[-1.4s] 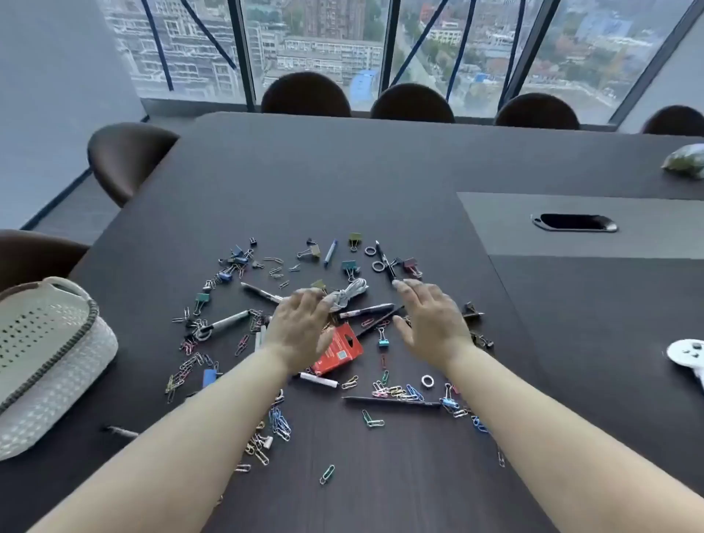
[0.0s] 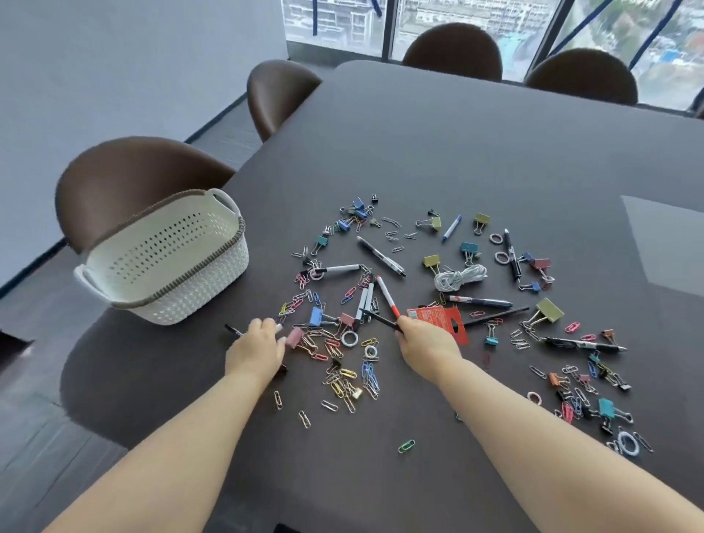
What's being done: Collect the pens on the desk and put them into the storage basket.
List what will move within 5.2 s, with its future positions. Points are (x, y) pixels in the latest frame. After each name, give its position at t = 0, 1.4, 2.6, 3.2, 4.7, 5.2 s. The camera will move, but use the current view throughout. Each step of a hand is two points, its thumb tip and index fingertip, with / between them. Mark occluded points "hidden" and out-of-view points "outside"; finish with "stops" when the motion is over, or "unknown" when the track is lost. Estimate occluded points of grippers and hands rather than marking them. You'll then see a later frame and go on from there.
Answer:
bunch of black and white pens: (251, 344) (321, 250) (314, 244) (325, 246) (423, 258) (457, 278)
bunch of pens with red-capped marker: (383, 320) (378, 267) (355, 260) (380, 266) (484, 307) (531, 306)
left hand: (284, 334)/(271, 331) (318, 272)/(316, 271) (314, 268)/(311, 261) (327, 262)/(329, 260) (413, 275)/(406, 268) (444, 291)/(437, 282)
right hand: (398, 326)/(401, 328) (389, 293)/(394, 288) (363, 285)/(374, 288) (388, 285)/(395, 289) (476, 333)/(483, 323) (524, 325)/(529, 327)

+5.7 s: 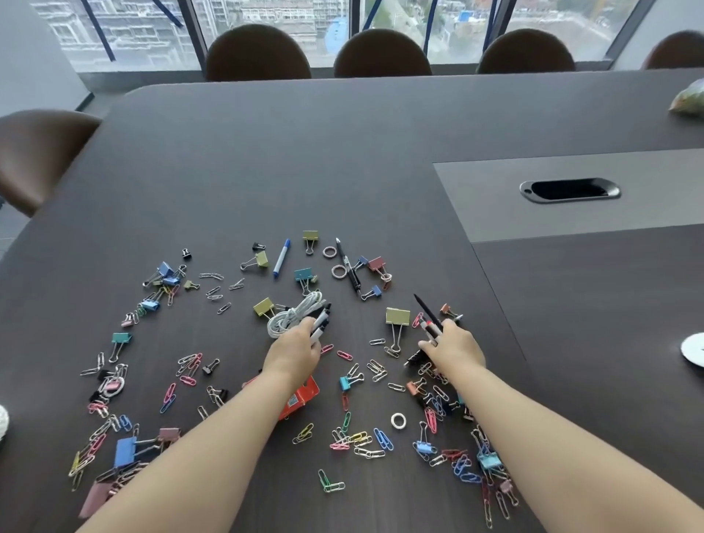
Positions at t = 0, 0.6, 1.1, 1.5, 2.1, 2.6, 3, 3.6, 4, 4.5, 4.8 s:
bunch of black and white pens: (319, 324) (335, 303) (348, 259) (348, 268) (260, 268) (224, 270) (218, 286) (50, 388) outside outside outside
bunch of pens with red-capped marker: (431, 324) (422, 309) (413, 276) (406, 282) (348, 265) (297, 239) (288, 252) (204, 314) (70, 339) outside outside
left hand: (313, 334)/(313, 331) (338, 309)/(334, 312) (359, 262)/(341, 258) (349, 275)/(336, 270) (256, 274)/(253, 276) (216, 268)/(211, 283) (203, 290)/(205, 294) (13, 408)/(7, 426) outside outside outside
right hand: (423, 340)/(440, 333) (417, 315)/(425, 328) (406, 282)/(406, 286) (399, 285)/(402, 288) (334, 278)/(338, 276) (277, 248)/(291, 247) (274, 264)/(282, 264) (184, 349)/(180, 343) (10, 400)/(1, 392) outside outside

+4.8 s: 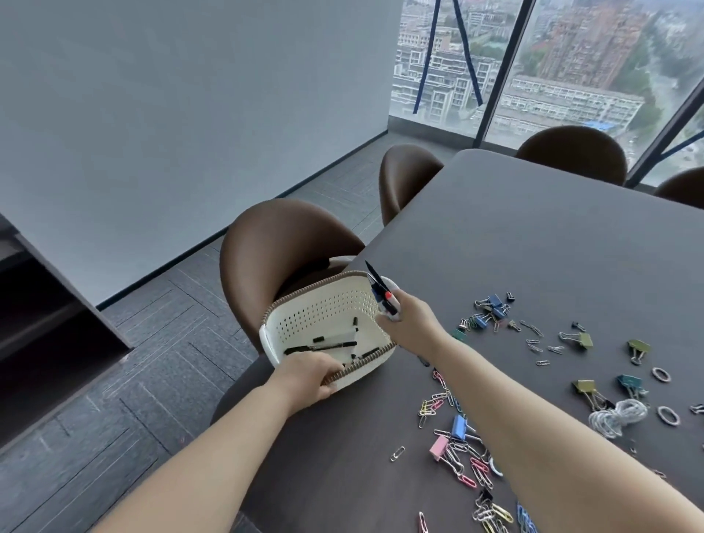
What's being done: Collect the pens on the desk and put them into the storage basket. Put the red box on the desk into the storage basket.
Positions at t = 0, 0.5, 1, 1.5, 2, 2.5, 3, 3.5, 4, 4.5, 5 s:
bunch of pens with red-capped marker: (386, 298) (344, 348) (352, 342) (352, 342) (352, 342) (352, 342) (352, 342) (352, 342) (352, 342) (352, 342) hidden
red box: (616, 484) (616, 484) (616, 484) (616, 484) (616, 484) (615, 483) (634, 437) (630, 458) (619, 451) (479, 367) (365, 329)
coiled white cable: (617, 418) (617, 418) (617, 418) (617, 418) (617, 418) (617, 418) (617, 418) (625, 415) (609, 407) (508, 384) (415, 363)
large yellow binder clip: outside outside outside outside outside outside outside outside (693, 479) (556, 405) (458, 341)
white perforated storage basket: (330, 330) (363, 349) (357, 331) stops
left hand: (340, 378)/(342, 365) (303, 406)/(291, 386) (322, 373)/(304, 349) (450, 439)/(447, 422) (578, 498)/(577, 449) (619, 514)/(612, 453) (660, 474)/(632, 414) (659, 493)/(626, 425) (660, 498)/(621, 420) (516, 409)/(478, 343) (374, 357)/(360, 298)
right hand: (382, 316)/(385, 311) (353, 361)/(360, 354) (380, 344)/(380, 349) (524, 415)/(522, 416) (661, 507)/(646, 498) outside outside outside outside/(702, 454) (562, 414)/(560, 390) (450, 346)/(454, 326)

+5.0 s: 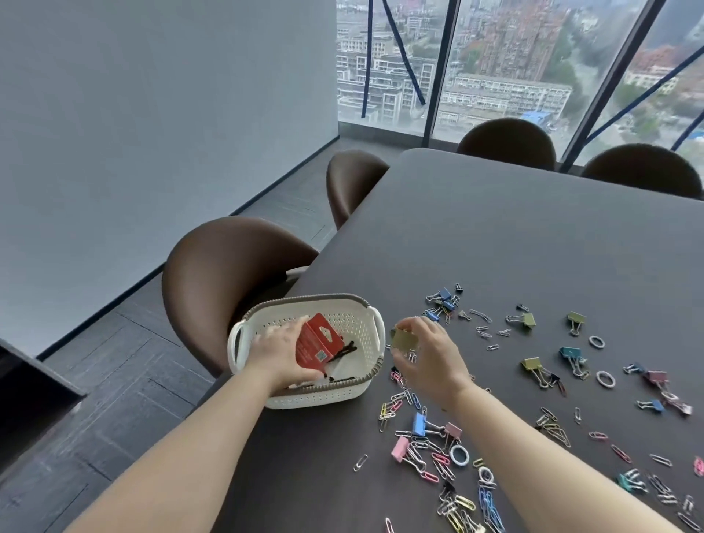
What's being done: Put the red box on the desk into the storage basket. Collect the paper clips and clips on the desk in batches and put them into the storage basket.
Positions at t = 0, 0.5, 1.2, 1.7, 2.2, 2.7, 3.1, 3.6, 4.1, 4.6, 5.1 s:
red box: (316, 342) (331, 352) stops
coiled white cable: (369, 368) (281, 361) stops
large yellow binder clip: (405, 341) (333, 355) (360, 342) stops
handful of clips with pink and blue binder clips: (424, 436) (424, 436) (424, 436) (424, 436) (433, 436) (438, 432) (434, 432) (437, 413) (438, 407) (438, 387) (338, 324)
handful of colored paper clips: hidden hidden (473, 510) (473, 510) (503, 486) (520, 473) (524, 468) (512, 437) (480, 407) (491, 411) (428, 334)
left hand: (323, 370)/(305, 312) (264, 353)/(262, 348) (379, 412)/(384, 403) outside/(422, 450) outside/(436, 463) (477, 491)/(462, 436) (454, 525)/(446, 439) (460, 433)/(447, 405) (453, 409)/(443, 395) (459, 391)/(437, 389) (353, 323)/(338, 316)
right hand: (392, 348)/(395, 327) (327, 343)/(323, 321) (446, 391)/(444, 383) (459, 532)/(472, 456) (501, 500)/(500, 462) outside/(543, 496) (472, 523)/(503, 459) (487, 441)/(510, 395) (473, 407)/(476, 397) (493, 405)/(503, 411) (421, 329)/(431, 337)

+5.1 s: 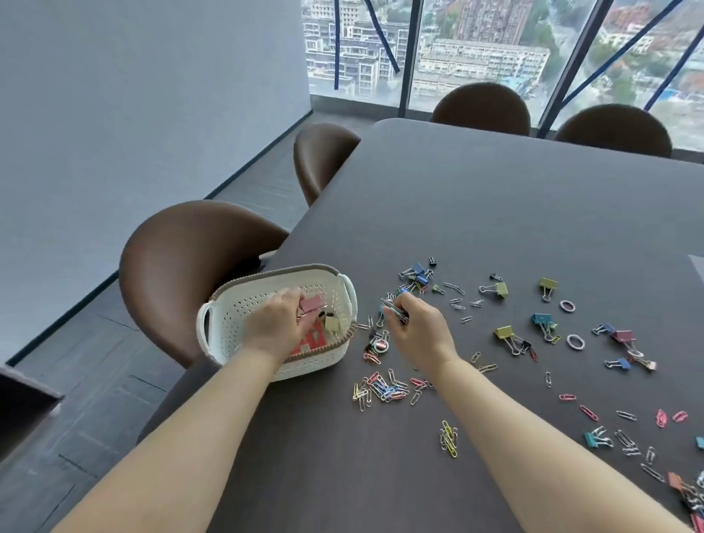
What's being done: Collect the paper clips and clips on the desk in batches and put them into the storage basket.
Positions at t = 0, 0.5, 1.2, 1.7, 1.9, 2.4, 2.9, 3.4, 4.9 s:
handful of clips with pink and blue binder clips: (303, 308) (251, 323) (275, 335) (293, 343) (293, 343) (293, 343) hidden hidden hidden
handful of colored paper clips: (395, 311) (312, 299) (309, 323) (308, 338) (308, 338) hidden hidden hidden hidden
handful of mixed colored clips: hidden hidden hidden (387, 390) (387, 390) (459, 411) (518, 419) (643, 473) (619, 438)
handful of clips with teal binder clips: outside outside outside outside outside outside outside outside (685, 465)
left hand: (316, 305)/(300, 299) (259, 309)/(251, 312) (307, 349)/(309, 344) (371, 487)/(355, 417) (386, 451)/(366, 398) (482, 448)/(469, 391) (562, 496)/(543, 419) (676, 521)/(652, 455) (655, 460)/(635, 428)
right hand: (385, 307)/(396, 315) (291, 298)/(305, 300) (375, 316)/(371, 314) (428, 427)/(433, 388) (445, 440)/(455, 398) (531, 484)/(557, 447) outside outside (690, 464)/(691, 445)

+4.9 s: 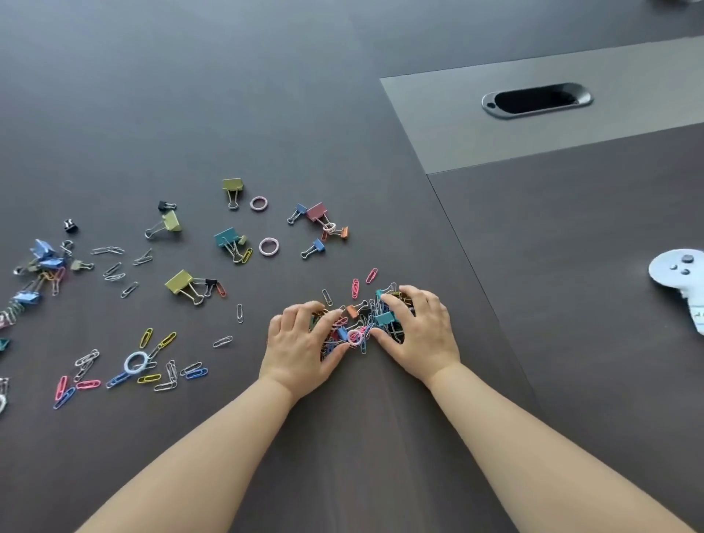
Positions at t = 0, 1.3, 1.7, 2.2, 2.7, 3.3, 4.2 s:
handful of mixed colored clips: (328, 330) outside outside outside stops
handful of clips with teal binder clips: (389, 316) outside outside outside outside stops
left hand: (345, 343)/(335, 313) outside outside outside outside outside (41, 438)/outside
right hand: (374, 327)/(385, 298) outside outside outside outside outside (137, 411)/(173, 337)

